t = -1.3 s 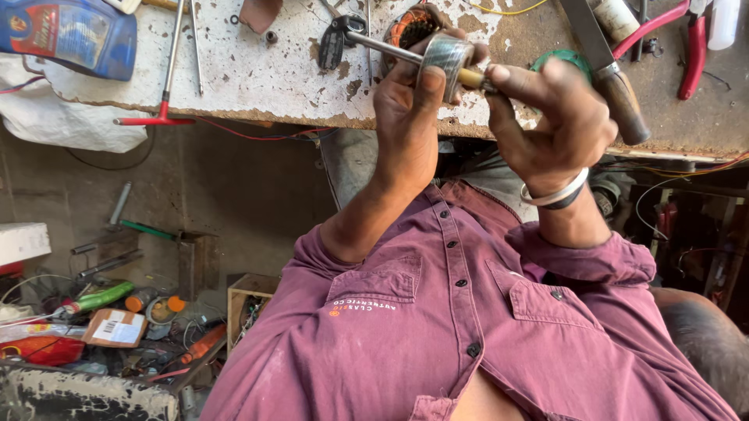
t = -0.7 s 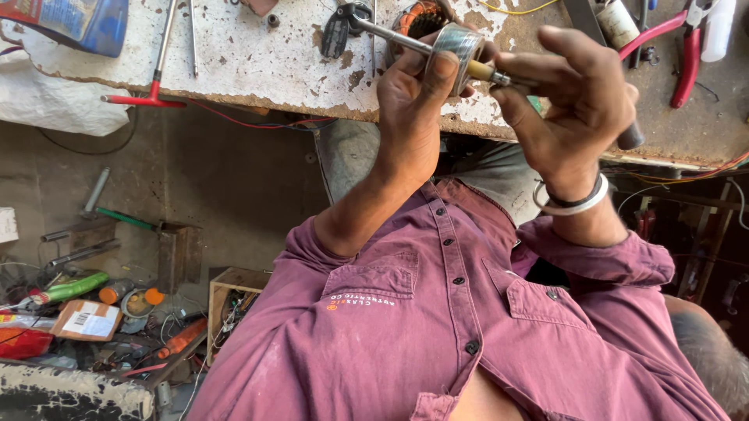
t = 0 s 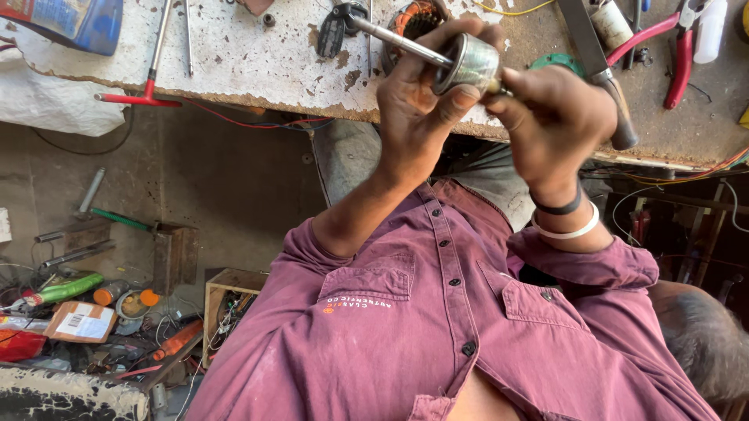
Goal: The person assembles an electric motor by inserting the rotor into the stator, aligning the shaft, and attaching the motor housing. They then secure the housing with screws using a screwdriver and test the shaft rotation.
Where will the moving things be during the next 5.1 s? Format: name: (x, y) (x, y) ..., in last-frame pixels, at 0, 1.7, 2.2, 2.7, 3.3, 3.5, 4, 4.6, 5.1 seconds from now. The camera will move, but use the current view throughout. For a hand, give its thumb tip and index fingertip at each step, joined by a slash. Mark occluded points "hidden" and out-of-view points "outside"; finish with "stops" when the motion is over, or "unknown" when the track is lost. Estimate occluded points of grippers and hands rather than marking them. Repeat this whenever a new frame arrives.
metal rotor with shaft: (468, 67) (437, 32) (436, 35) (429, 41) (423, 61) (436, 83) (445, 71) (454, 87) (438, 80)
stator with copper windings: (419, 26) (433, 50) (436, 48) (434, 54) (430, 74) (432, 69) (459, 78) (446, 81) (436, 82)
left hand: (470, 97)/(465, 30) (480, 87)/outside (476, 75)/outside (472, 86)/(398, 9) (464, 117)/(404, 41) (471, 111)/(403, 40) (494, 114)/(433, 46) (480, 125)/(414, 52) (472, 114)/(416, 55)
right hand: (485, 94)/(506, 69) (468, 5)/(461, 13) (452, 23)/(455, 17) (436, 38)/(445, 23) (439, 67)/(438, 47) (439, 53)/(439, 38) (459, 66)/(473, 44) (485, 55)/(487, 39) (477, 77)/(479, 66)

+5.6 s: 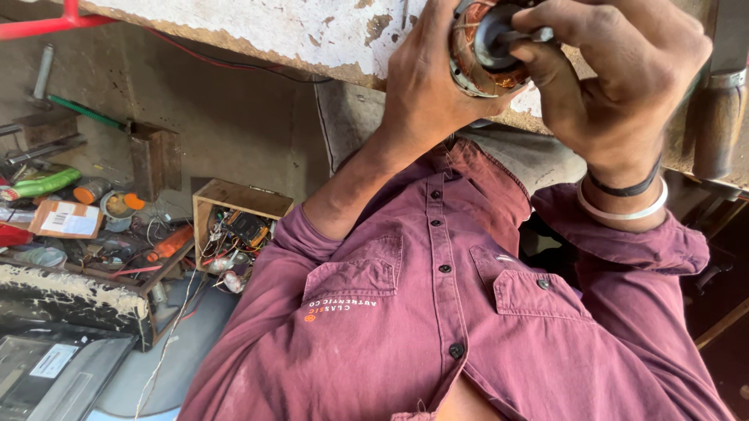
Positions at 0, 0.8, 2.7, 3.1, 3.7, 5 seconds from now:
metal rotor with shaft: (503, 39) (578, 13) outside outside (565, 10) (515, 29)
stator with copper windings: (494, 47) (514, 40) stops
left hand: (518, 88)/outside (535, 82)/outside unknown
right hand: (557, 59)/(561, 48) (703, 28)/(697, 33) (707, 19)/(683, 5) (658, 30)/(637, 21) (628, 38)/(605, 34) (608, 47)/(568, 46)

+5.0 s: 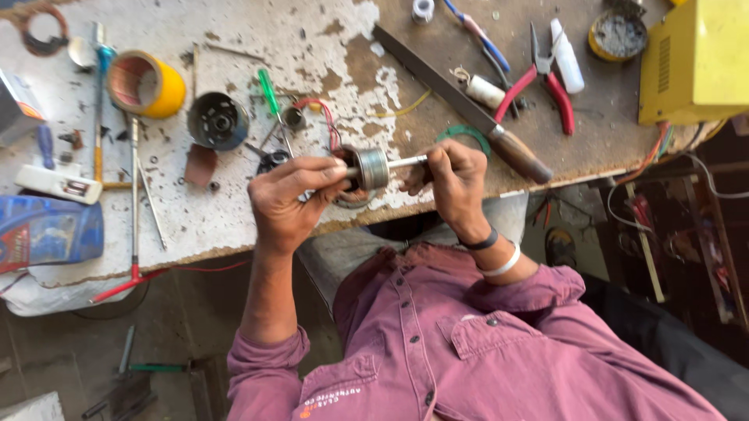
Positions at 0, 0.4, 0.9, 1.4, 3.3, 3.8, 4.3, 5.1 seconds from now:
metal rotor with shaft: (371, 168) (388, 152) (351, 173) (348, 172) hidden hidden (390, 187) (395, 191)
stator with copper windings: (351, 181) (351, 181) (356, 176) (356, 178) (393, 190) stops
left hand: (349, 180)/(340, 167) (377, 196)/(311, 129) (398, 192)/(314, 138) (401, 195)/(314, 141) (420, 203)/(366, 178) unknown
right hand: (437, 149)/(423, 159) (442, 119)/(435, 117) (362, 177)/(364, 164) (362, 177)/(361, 167) unknown

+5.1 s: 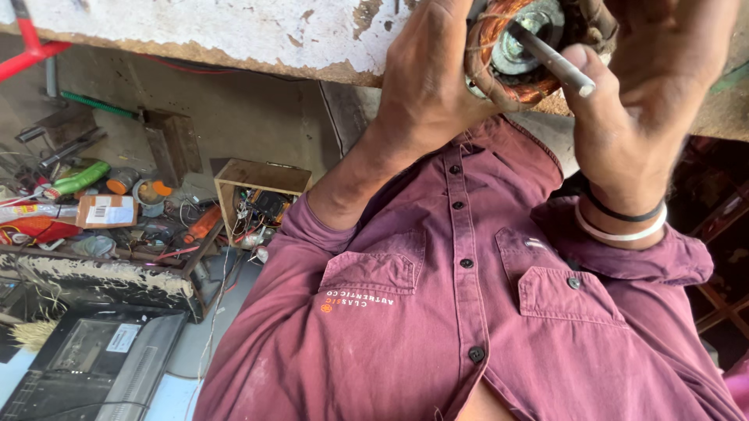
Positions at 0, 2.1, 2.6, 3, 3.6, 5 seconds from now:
metal rotor with shaft: (527, 41) (519, 42) (511, 67) (512, 70) (506, 62) (496, 35)
stator with copper windings: (532, 50) (524, 45) (520, 61) (521, 62) (515, 60) (482, 8)
left hand: (539, 98)/outside (543, 88)/outside (535, 79)/outside (544, 86)/outside (522, 82)/outside (517, 57)/outside

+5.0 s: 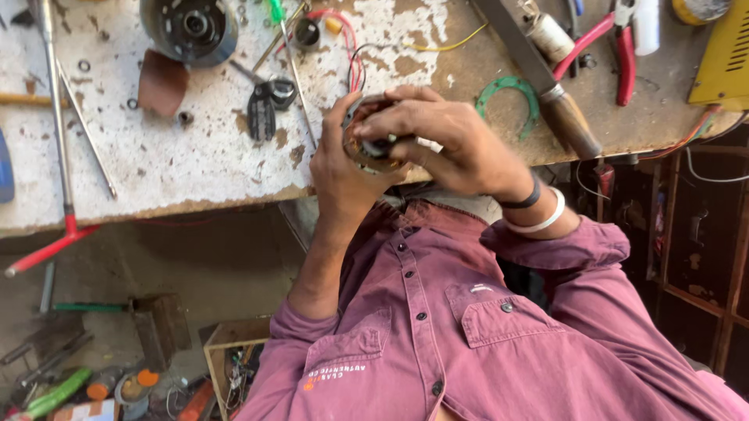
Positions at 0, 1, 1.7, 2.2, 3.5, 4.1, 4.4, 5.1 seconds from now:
metal rotor with shaft: (377, 141) (401, 131) (398, 130) (397, 128) (383, 139) (397, 133) (384, 136) (399, 145)
stator with copper windings: (374, 136) (399, 134) (400, 133) (408, 128) (392, 132) (396, 130) (394, 131) (398, 141)
left hand: (412, 157)/(352, 97) (401, 143)/(367, 98) (398, 141)/(366, 102) (436, 160)/(363, 108) (424, 163)/(350, 108) (423, 158)/(349, 108) (426, 166)/(350, 108) (422, 163)/(352, 119)
right hand: (395, 164)/(381, 125) (423, 122)/(415, 86) (412, 132)/(413, 100) (411, 151)/(411, 116) (399, 140)/(400, 131) (422, 143)/(431, 93) (403, 136)/(397, 126) (410, 144)/(414, 94)

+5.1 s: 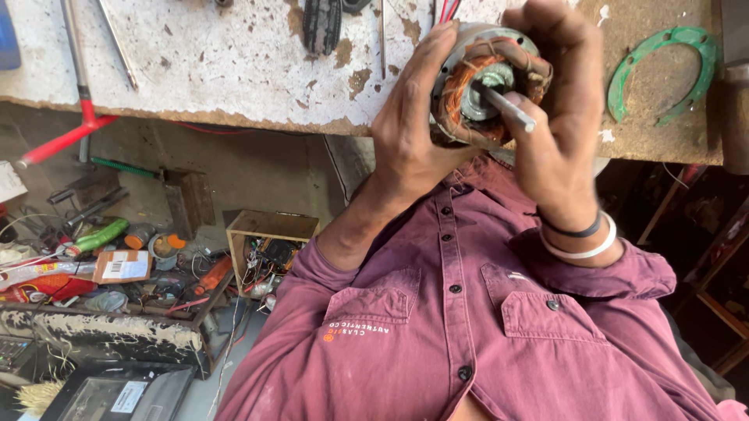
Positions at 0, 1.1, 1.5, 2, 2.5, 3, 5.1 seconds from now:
metal rotor with shaft: (488, 92) (479, 97) (477, 96) (487, 88) (491, 76) (507, 58) (529, 28)
stator with copper windings: (488, 87) (481, 91) (478, 91) (485, 88) (495, 78) (506, 58) (512, 32)
left hand: (506, 119)/(439, 43) (500, 123)/(439, 39) (503, 129)/(438, 37) (512, 129)/(436, 36) (514, 119)/(446, 32) (529, 111)/(461, 16) unknown
right hand: (503, 95)/(535, 24) (507, 88)/(518, 30) (500, 118)/(502, 95) (486, 125)/(495, 84) (525, 165)/(649, 44) outside (646, 56)/(663, 32)

